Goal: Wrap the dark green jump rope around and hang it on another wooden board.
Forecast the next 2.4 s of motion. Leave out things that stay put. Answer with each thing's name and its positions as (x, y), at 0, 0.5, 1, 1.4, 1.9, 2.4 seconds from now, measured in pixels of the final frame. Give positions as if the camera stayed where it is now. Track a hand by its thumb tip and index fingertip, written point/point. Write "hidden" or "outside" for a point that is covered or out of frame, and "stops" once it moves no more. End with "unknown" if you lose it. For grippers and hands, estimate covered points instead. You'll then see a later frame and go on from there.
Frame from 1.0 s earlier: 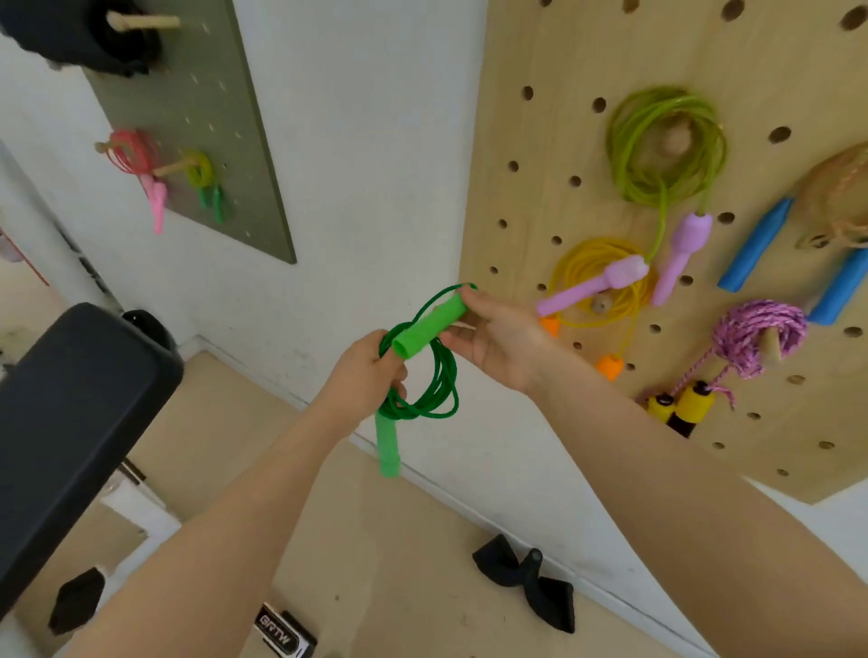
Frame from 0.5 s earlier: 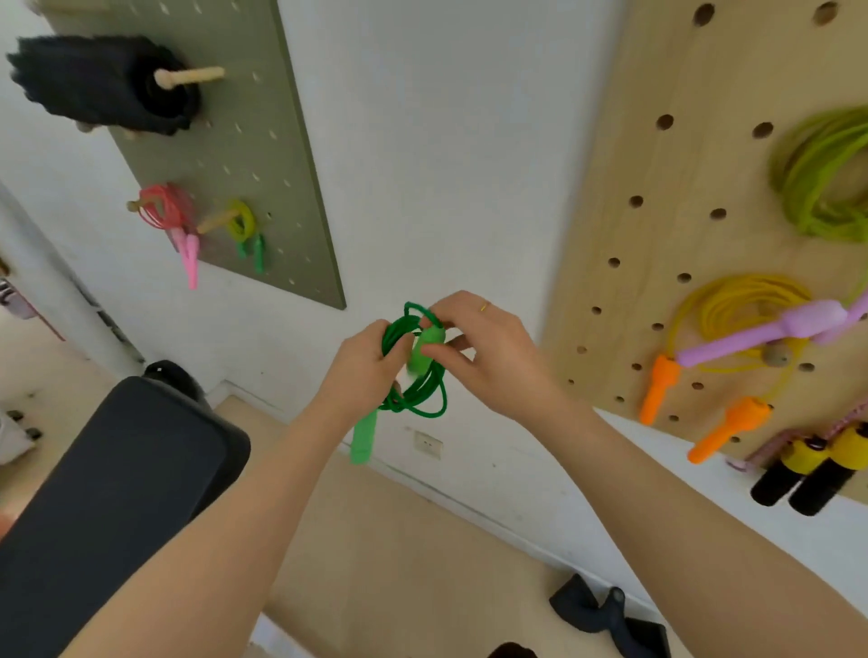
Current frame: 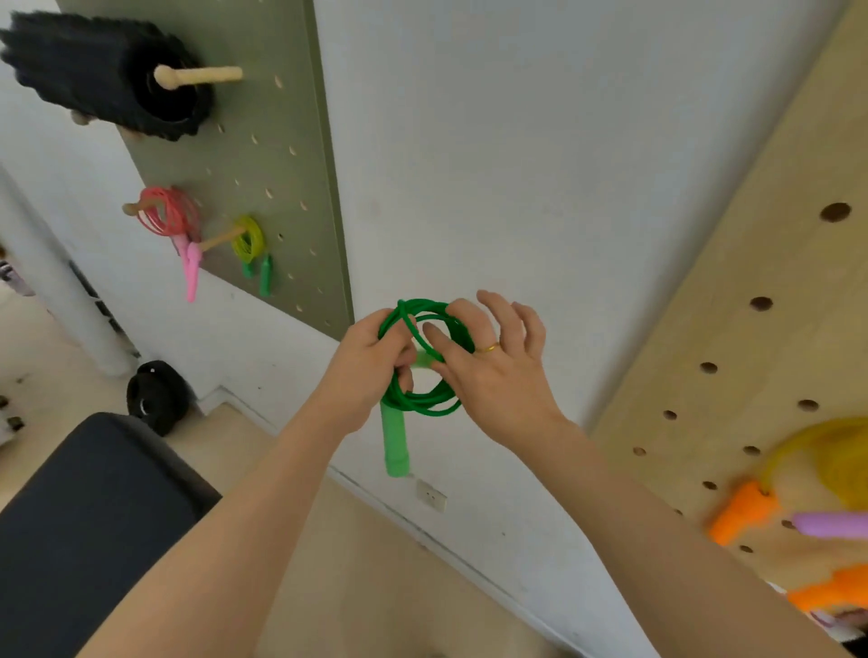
dark green jump rope: (422, 361) (404, 287) (318, 228) (210, 162) (189, 92) (244, 112)
left hand: (408, 320)/(411, 339) (383, 250)/(389, 267) (302, 193)/(301, 199) (203, 139)/(194, 116) (154, 72)/(149, 52) (242, 109)/(209, 73)
right hand: (438, 352)/(443, 334) (401, 255)/(412, 224) (373, 222)/(371, 274) (215, 140)/(207, 115) (189, 52)/(198, 31) (250, 97)/(239, 45)

